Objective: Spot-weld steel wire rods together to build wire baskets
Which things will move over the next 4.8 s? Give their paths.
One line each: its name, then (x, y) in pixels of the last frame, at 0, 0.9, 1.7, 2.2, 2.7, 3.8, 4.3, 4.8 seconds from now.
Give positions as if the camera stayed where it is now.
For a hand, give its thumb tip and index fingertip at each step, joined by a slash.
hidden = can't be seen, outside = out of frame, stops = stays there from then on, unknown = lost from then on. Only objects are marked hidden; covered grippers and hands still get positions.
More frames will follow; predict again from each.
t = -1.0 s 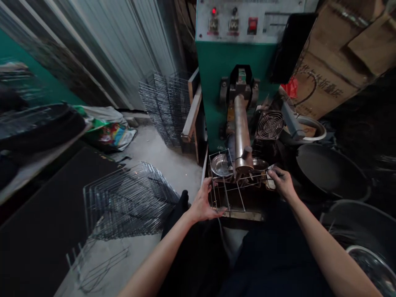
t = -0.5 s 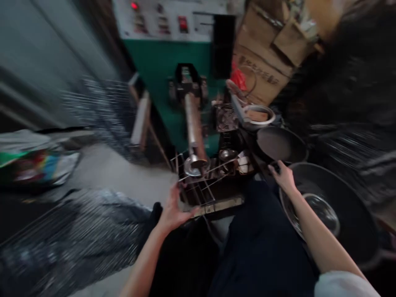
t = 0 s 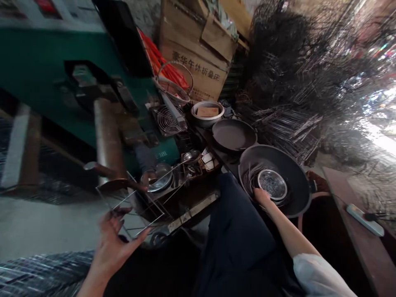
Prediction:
wire basket frame: (144, 200) (162, 202) (159, 218) (155, 218) (155, 210) (156, 210) (164, 237) (162, 224)
thin steel wire rod: (251, 181) (202, 165) (183, 183) (169, 192) (166, 185) (170, 183) hidden hidden
left hand: (146, 225)/(124, 210) (151, 248)/(131, 224) (155, 267)/(129, 238) (154, 262)/(120, 238) (153, 248)/(125, 224) (151, 249)/(125, 222) outside/(99, 257) (161, 277)/(126, 244)
right hand: (251, 195)/(254, 193) (212, 151)/(218, 161) (193, 171)/(209, 172) (178, 178)/(197, 175) (175, 172)/(194, 169) (182, 169)/(194, 171) (202, 197)/(199, 191) (189, 185)/(198, 182)

